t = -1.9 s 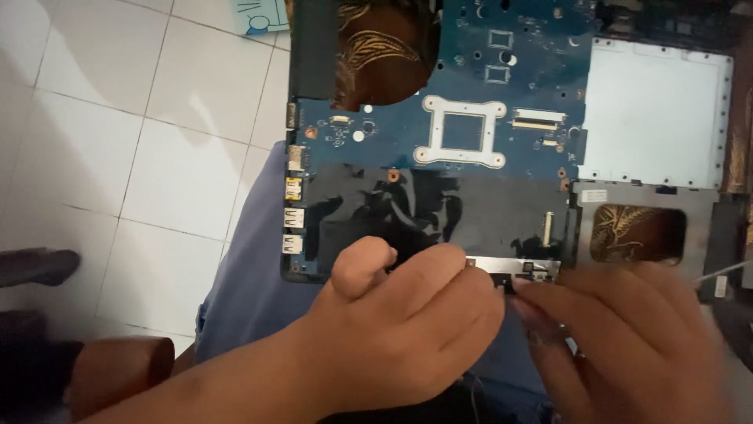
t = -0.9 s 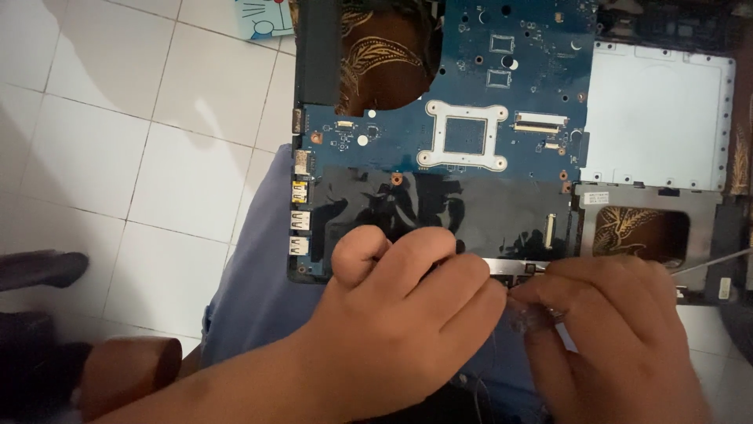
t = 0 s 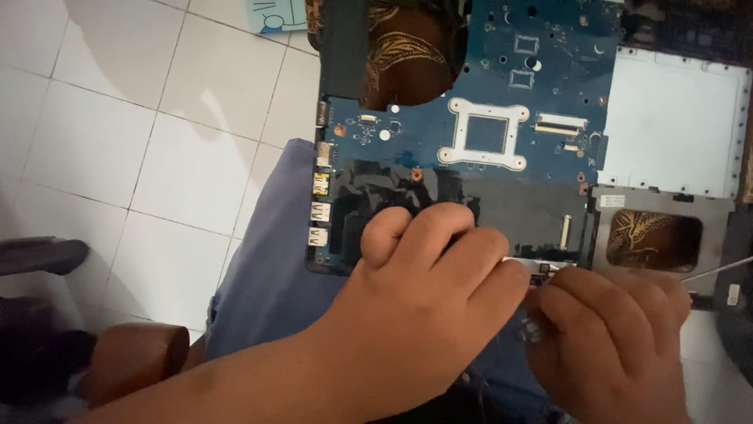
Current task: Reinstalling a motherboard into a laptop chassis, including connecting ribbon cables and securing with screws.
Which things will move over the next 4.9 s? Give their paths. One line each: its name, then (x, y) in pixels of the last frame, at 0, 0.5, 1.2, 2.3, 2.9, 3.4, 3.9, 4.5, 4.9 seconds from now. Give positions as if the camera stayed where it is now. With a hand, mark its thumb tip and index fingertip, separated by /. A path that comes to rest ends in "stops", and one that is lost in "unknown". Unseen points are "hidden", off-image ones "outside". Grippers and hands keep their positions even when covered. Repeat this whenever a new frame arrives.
screwdriver with clear handle: (687, 280) (666, 275) outside outside (748, 291) (692, 276) (665, 292) (677, 292) (677, 293)
left hand: (493, 266)/(487, 297) (500, 273)/(489, 303) (506, 286)/(505, 309) (503, 306)/(492, 295) (513, 307)/(512, 295) (532, 301)/(506, 305) (511, 293)/(481, 312) (501, 305)/(483, 317) (500, 301)/(482, 308)
right hand: (551, 304)/(539, 298) (518, 313)/(530, 311) (582, 311)/(620, 309) (616, 340)/(632, 323) (557, 326)/(558, 307) (531, 321)/(533, 294) (506, 329)/(515, 302) (520, 334)/(522, 302) (516, 313)/(530, 300)

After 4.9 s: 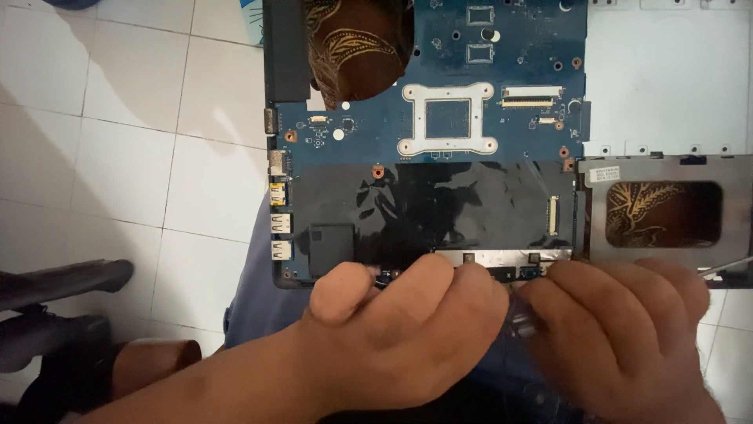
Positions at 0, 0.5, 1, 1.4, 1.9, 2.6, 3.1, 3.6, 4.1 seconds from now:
open black laptop with exposed blue motherboard: (531, 97) (531, 97) (531, 97) (531, 97) (531, 97) (531, 97) (531, 97) (530, 65) (519, 70)
screwdriver with clear handle: (704, 273) (708, 281) (702, 274) (701, 275) (705, 267) (734, 287) outside outside outside
left hand: (482, 302)/(468, 310) (480, 294)/(465, 305) (491, 301)/(472, 307) (484, 293)/(466, 313) (479, 299)/(459, 321) (491, 315)/(471, 318) (436, 310)/(426, 257) (287, 121)/(263, 55) (297, 104)/(313, 76)
right hand: (520, 308)/(536, 293) (514, 307)/(526, 293) (507, 302)/(529, 293) (509, 297)/(530, 293) (516, 302)/(527, 286) (526, 318)/(510, 260) (570, 356)/(587, 334) (657, 276)/(693, 235) (601, 275)/(625, 242)

